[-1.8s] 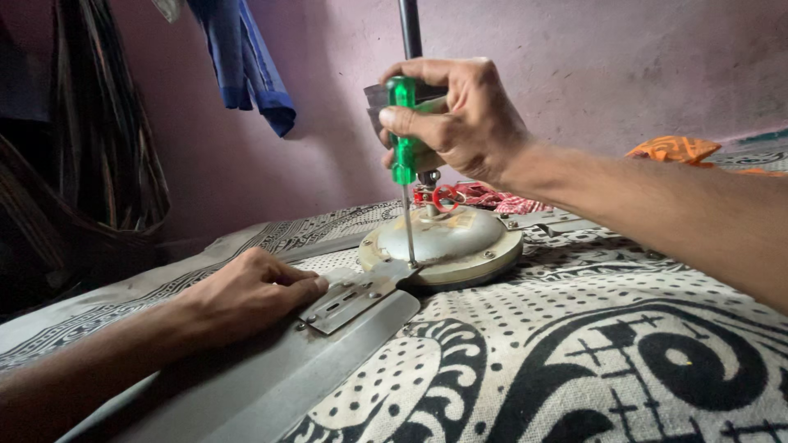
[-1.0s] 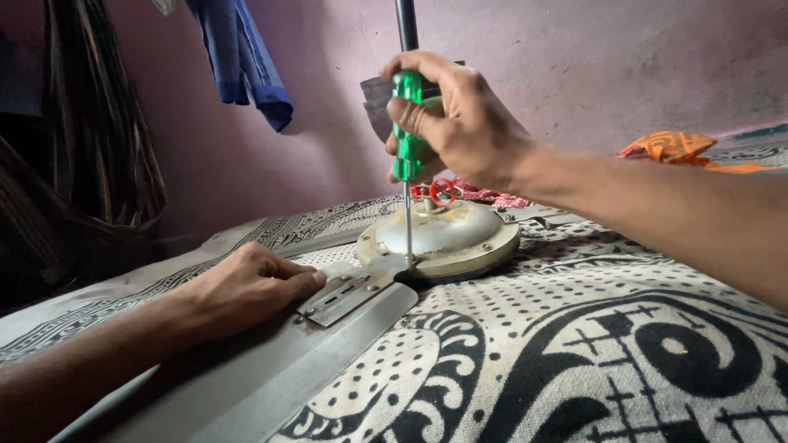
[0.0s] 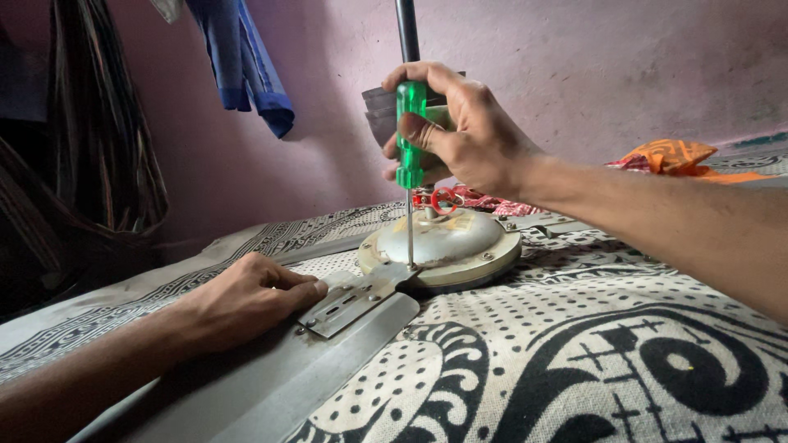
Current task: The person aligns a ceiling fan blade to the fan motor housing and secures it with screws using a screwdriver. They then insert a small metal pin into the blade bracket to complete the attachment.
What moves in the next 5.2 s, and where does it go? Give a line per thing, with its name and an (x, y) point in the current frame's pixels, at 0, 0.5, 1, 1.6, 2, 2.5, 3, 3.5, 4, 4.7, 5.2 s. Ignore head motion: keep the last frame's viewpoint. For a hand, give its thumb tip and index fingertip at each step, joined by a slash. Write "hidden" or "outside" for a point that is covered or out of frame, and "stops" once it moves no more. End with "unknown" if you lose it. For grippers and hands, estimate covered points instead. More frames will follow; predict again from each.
green-handled screwdriver: (410, 174) (408, 180) (411, 176) (403, 175) (394, 177) (398, 183) (411, 180) (397, 179) (407, 180) stops
right hand: (403, 122)/(384, 85) (425, 146)/(387, 98) (375, 142)/(390, 92) (388, 148)/(393, 100) (387, 133)/(366, 83) (407, 156)/(361, 90) (377, 136)/(394, 94) (380, 151)/(398, 93) (385, 137)/(386, 90) (384, 144)/(395, 94) (392, 146)/(386, 94)

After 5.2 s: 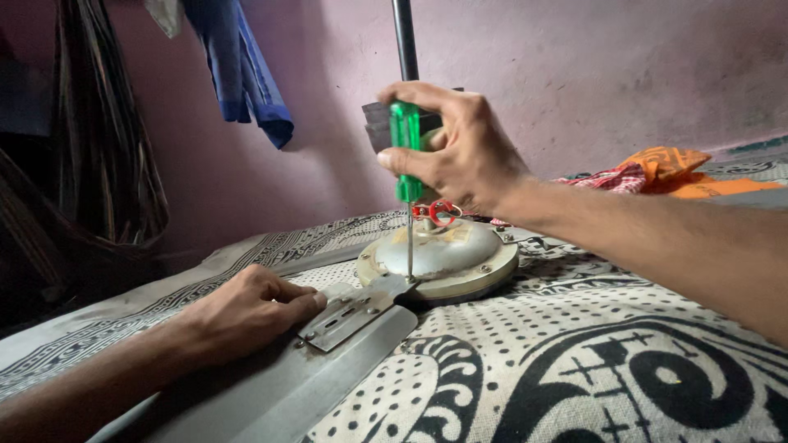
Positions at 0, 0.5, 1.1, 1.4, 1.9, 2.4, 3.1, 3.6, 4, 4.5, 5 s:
right hand: (390, 156)/(383, 105) (407, 157)/(380, 102) (385, 163)/(395, 112) (408, 157)/(380, 98) (394, 155)/(420, 103) (379, 151)/(402, 106) (392, 152)/(381, 86) (355, 176)/(370, 116) (394, 148)/(382, 109) (379, 150)/(398, 96) (376, 163)/(376, 113)

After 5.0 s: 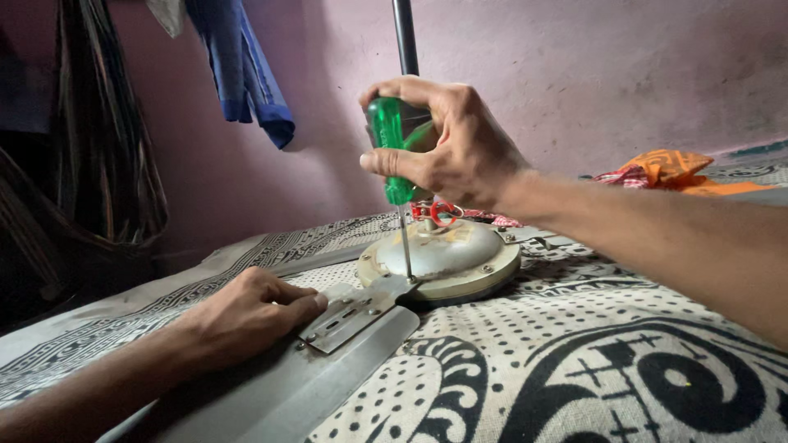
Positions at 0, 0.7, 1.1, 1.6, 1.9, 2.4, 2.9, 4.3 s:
right hand: (372, 166)/(372, 116) (374, 152)/(357, 108) (371, 154)/(388, 115) (387, 147)/(378, 96) (367, 160)/(398, 113) (387, 152)/(368, 95) (370, 163)/(380, 125) (402, 154)/(394, 108)

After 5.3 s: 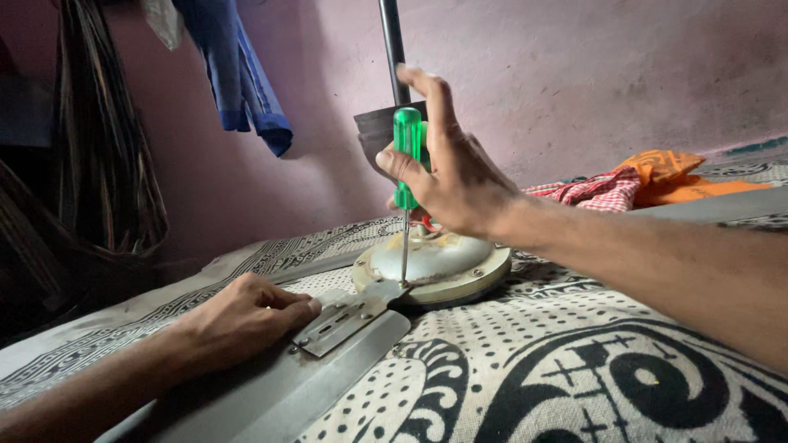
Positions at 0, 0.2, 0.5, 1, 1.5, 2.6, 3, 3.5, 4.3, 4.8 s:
left hand: (320, 305)/(313, 317) (321, 306)/(314, 314) (326, 304)/(314, 317) (323, 309)/(320, 314) (322, 306)/(317, 315) (326, 309)/(316, 321) (322, 312)/(317, 314) (320, 312)/(317, 313) (325, 308)/(314, 318) (316, 304)/(302, 334)
right hand: (381, 154)/(405, 86) (386, 152)/(371, 97) (387, 156)/(367, 104) (359, 172)/(373, 125) (408, 155)/(387, 116) (382, 163)/(371, 109) (376, 172)/(395, 124) (419, 172)/(360, 119) (392, 158)/(371, 112) (419, 171)/(380, 121)

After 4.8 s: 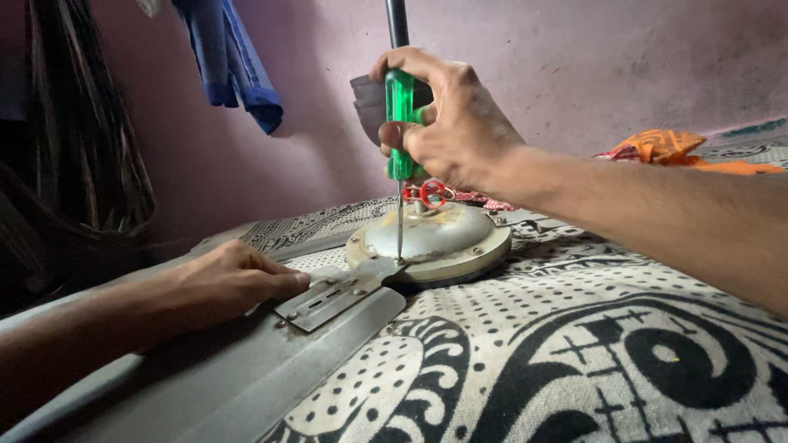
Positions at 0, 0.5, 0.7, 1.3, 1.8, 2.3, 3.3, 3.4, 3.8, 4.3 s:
green-handled screwdriver: (400, 166) (409, 159) (414, 156) (457, 183) (479, 223) (555, 243) stops
left hand: (308, 280)/(294, 311) (308, 281)/(296, 299) (310, 283)/(299, 299) (308, 281)/(297, 302) (308, 277)/(290, 294) (389, 255)/(393, 202) (551, 262)/(541, 222) (563, 262)/(551, 226) (566, 255)/(554, 229) (560, 254)/(550, 235)
right hand: (416, 139)/(373, 83) (394, 139)/(407, 88) (391, 131)/(397, 72) (465, 164)/(481, 149) (501, 225)/(477, 207) (482, 208)/(473, 204) (646, 204)/(654, 201) (642, 208)/(652, 204) (650, 203)/(665, 199) (620, 238)/(653, 232)

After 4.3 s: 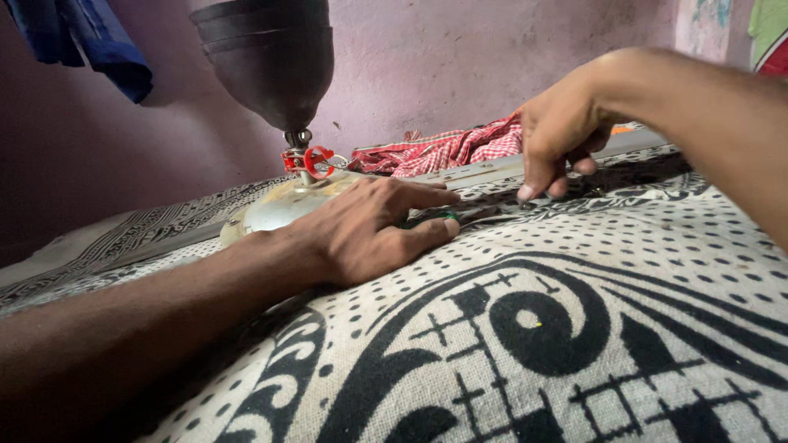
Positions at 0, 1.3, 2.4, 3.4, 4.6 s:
small metal pin: hidden (496, 196) (407, 163) (351, 178) (347, 197)
left hand: (456, 227)/(456, 204) (453, 228)/(449, 203) (409, 169)/(409, 158) (351, 201)/(345, 190) (344, 186)/(349, 205)
right hand: (528, 202)/(557, 195) (495, 190)/(517, 188) (418, 165)/(427, 183) (350, 181)/(366, 203) (361, 205)/(348, 191)

